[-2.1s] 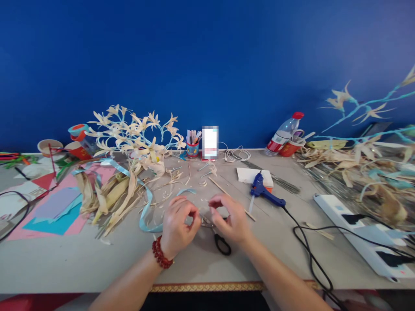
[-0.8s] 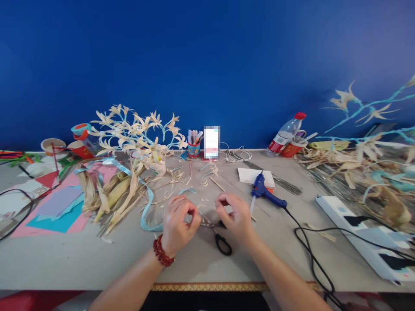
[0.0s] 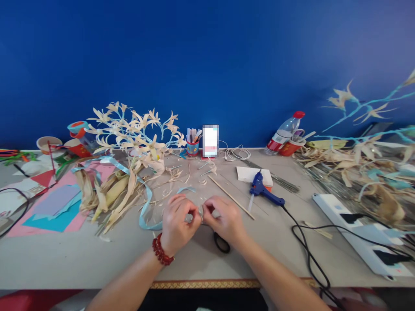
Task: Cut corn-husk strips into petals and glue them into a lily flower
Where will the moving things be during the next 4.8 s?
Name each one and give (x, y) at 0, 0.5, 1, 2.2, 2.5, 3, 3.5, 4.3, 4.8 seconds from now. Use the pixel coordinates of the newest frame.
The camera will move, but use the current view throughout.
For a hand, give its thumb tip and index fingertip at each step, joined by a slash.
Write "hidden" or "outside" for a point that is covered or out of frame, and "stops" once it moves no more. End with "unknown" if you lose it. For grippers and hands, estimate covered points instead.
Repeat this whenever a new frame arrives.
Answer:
left hand: (196, 209)/(197, 216) (193, 210)/(202, 206) (195, 207)/(197, 208) (196, 209)/(198, 212) (200, 213)/(198, 217) (197, 216)/(205, 213) (197, 213)/(202, 212) (198, 214)/(201, 210) (196, 212)/(200, 215)
right hand: (207, 208)/(207, 211) (202, 211)/(203, 215) (203, 217)/(205, 220) (210, 211)/(212, 218) (207, 211)/(209, 218) (206, 208)/(207, 217) (207, 213)/(205, 214) (206, 215)/(205, 217) (203, 215)/(201, 210)

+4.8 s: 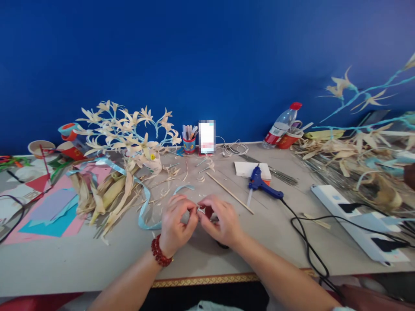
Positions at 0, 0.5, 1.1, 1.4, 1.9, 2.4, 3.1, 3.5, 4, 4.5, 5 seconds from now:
black-handled scissors: (220, 244) (220, 244) (220, 244) (220, 244) (220, 244) (220, 244) (216, 228) (222, 219) (196, 207) (199, 204) (198, 204)
small corn-husk petal piece: (200, 210) (202, 211) (196, 209) (199, 211) (197, 205) (192, 201) (181, 190) (178, 189) (182, 192) stops
left hand: (194, 210)/(198, 213) (196, 214)/(199, 212) (191, 208)/(195, 212) (193, 211)/(198, 212) (197, 207)/(199, 212) (193, 203)/(192, 204) (182, 193)/(181, 193) (180, 193)/(179, 195) (181, 194)/(180, 196) (184, 197)/(183, 199) (184, 196)/(183, 197)
right hand: (201, 213)/(199, 208) (207, 210)/(205, 210) (213, 204)/(210, 205) (201, 215)/(200, 206) (206, 209)/(198, 208) (206, 202)/(208, 205) (230, 233)/(228, 225) (235, 226)/(233, 222) (204, 214)/(208, 207) (208, 213)/(211, 209) (208, 214)/(211, 210)

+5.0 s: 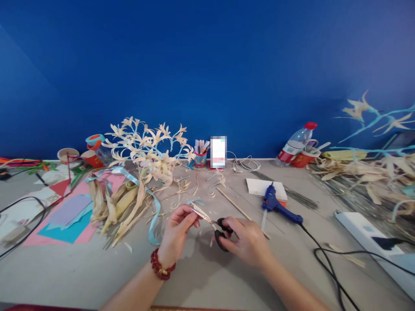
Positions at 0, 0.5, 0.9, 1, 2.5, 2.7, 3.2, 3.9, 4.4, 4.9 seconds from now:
black-handled scissors: (213, 225) (214, 224) (214, 225) (213, 225) (216, 235) (217, 236) (218, 236) (238, 207) (226, 222) (222, 227)
small corn-husk petal piece: (196, 209) (196, 209) (196, 209) (196, 209) (213, 191) hidden hidden hidden hidden hidden
left hand: (196, 213)/(195, 214) (196, 213)/(195, 214) (196, 214)/(195, 214) (196, 213)/(195, 214) (210, 194)/(210, 197) (210, 189)/(212, 192) (209, 184)/(212, 186) (228, 255)/(222, 213) (215, 252)/(209, 218) (150, 211)/(155, 206)
right hand: (219, 235)/(223, 231) (220, 235)/(224, 231) (220, 234)/(224, 231) (220, 233)/(224, 231) (223, 245)/(223, 231) (225, 245)/(225, 232) (226, 241)/(228, 234) (240, 212)/(240, 210) (230, 228)/(231, 227) (230, 236)/(230, 235)

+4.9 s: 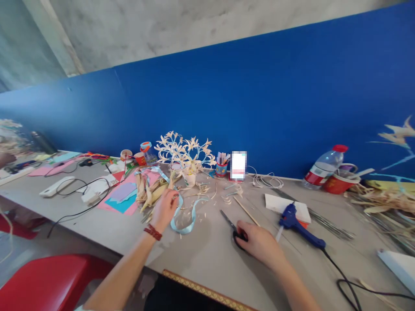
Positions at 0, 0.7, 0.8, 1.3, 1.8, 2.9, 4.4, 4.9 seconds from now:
long narrow corn-husk strip: (171, 183) (160, 201) (158, 201) (164, 219) (232, 213) (232, 215) stops
left hand: (177, 200)/(181, 198) (155, 206)/(155, 207) (154, 207)/(155, 203) (165, 220)/(164, 217) (232, 214)/(230, 212) (232, 216)/(230, 217) (232, 218)/(229, 223) (232, 217)/(228, 224)
right hand: (240, 238)/(241, 237) (236, 229)/(237, 234) (236, 228)/(236, 234) (233, 230)/(234, 235) (233, 210)/(234, 215) (233, 213)/(235, 219) (232, 218)/(234, 220) (235, 220)/(235, 222)

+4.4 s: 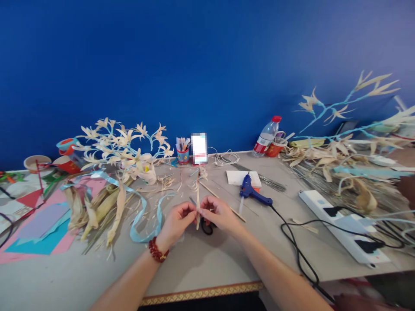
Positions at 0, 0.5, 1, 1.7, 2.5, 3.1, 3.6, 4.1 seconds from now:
long narrow corn-husk strip: (198, 206) (199, 209) (201, 209) (200, 209) (200, 209) (201, 209) (194, 197) (218, 190)
left hand: (200, 210)/(198, 215) (199, 210)/(196, 217) (201, 209)/(198, 217) (201, 212)/(199, 217) (199, 212)/(198, 219) (198, 216)/(198, 221) (157, 211)/(158, 221) (139, 215)/(138, 210)
right hand: (199, 210)/(202, 210) (203, 210)/(203, 212) (204, 211)/(204, 212) (203, 213)/(204, 213) (203, 216)/(204, 215) (202, 213)/(205, 215) (230, 185)/(232, 187) (220, 187)/(222, 191)

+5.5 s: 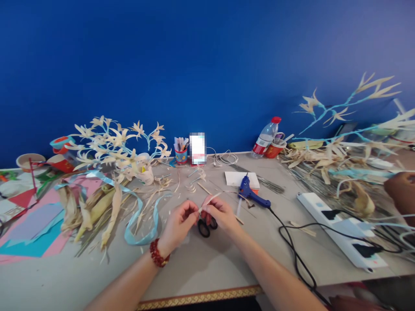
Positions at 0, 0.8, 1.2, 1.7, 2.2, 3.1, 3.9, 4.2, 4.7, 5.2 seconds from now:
long narrow corn-husk strip: (209, 201) (208, 206) (208, 208) (208, 207) (210, 209) (211, 201) (219, 207) (219, 217) (220, 206) (224, 216)
right hand: (204, 207)/(205, 211) (208, 206)/(208, 208) (210, 204)/(212, 207) (204, 210)/(206, 214) (220, 198)/(222, 206) (200, 209)/(202, 210) (204, 206)/(205, 211) (201, 211)/(201, 217) (200, 209)/(200, 209) (205, 209)/(204, 213)

